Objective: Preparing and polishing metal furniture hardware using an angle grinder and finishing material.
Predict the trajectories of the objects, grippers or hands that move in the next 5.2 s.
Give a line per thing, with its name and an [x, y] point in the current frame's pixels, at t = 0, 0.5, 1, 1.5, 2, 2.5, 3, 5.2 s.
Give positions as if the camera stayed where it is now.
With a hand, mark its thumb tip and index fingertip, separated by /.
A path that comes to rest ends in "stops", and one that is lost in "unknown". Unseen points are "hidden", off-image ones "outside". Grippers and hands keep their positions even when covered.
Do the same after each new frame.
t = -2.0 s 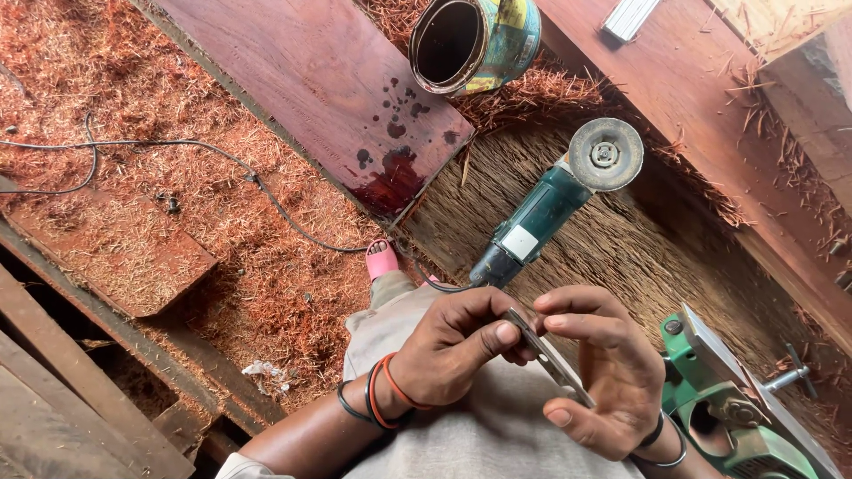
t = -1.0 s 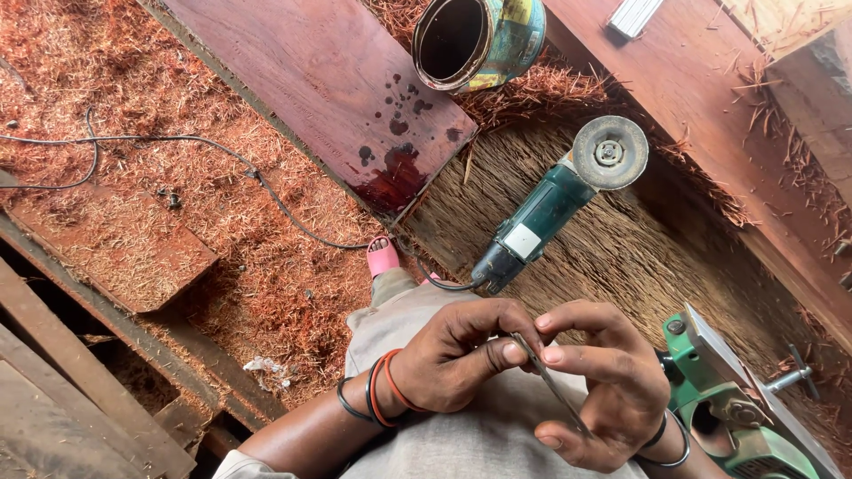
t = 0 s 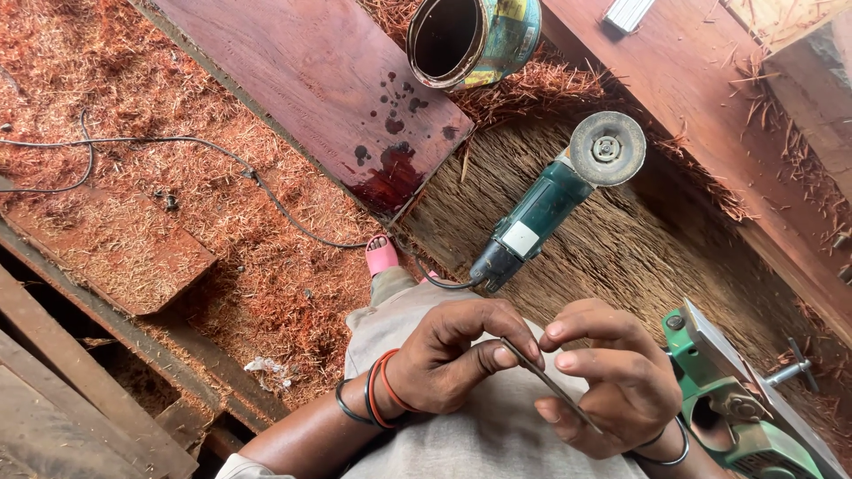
metal hinge plate: [550, 385] [545, 380] [545, 377] [545, 373] [545, 375] [540, 364] [530, 350] [409, 190]
left hand: [516, 353]/[528, 355] [515, 351]/[527, 353] [511, 347]/[526, 349] [511, 344]/[525, 344] [513, 345]/[523, 346] [505, 339]/[517, 336] [502, 332]/[515, 330] [327, 347]/[357, 352]
right hand: [540, 403]/[565, 355] [541, 406]/[560, 382] [544, 415]/[565, 381] [542, 417]/[563, 372] [529, 413]/[549, 358] [541, 425]/[569, 372] [548, 428]/[574, 374] unknown

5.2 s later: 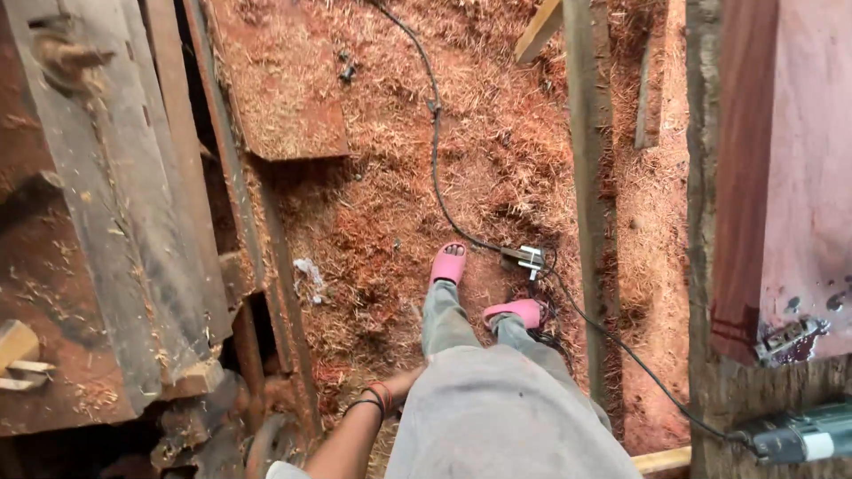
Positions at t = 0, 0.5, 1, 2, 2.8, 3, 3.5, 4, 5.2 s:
metal hinge plate: [788, 341] [788, 341] [788, 341] [788, 341] [788, 341] [788, 341] [788, 341] [788, 341] [681, 381]
teal angle grinder: [823, 434] [823, 434] [823, 434] outside outside outside outside outside outside
left hand: [434, 361]/[437, 371] [431, 363]/[426, 362] [477, 408]/[468, 393] outside outside outside outside outside [690, 391]/[664, 391]

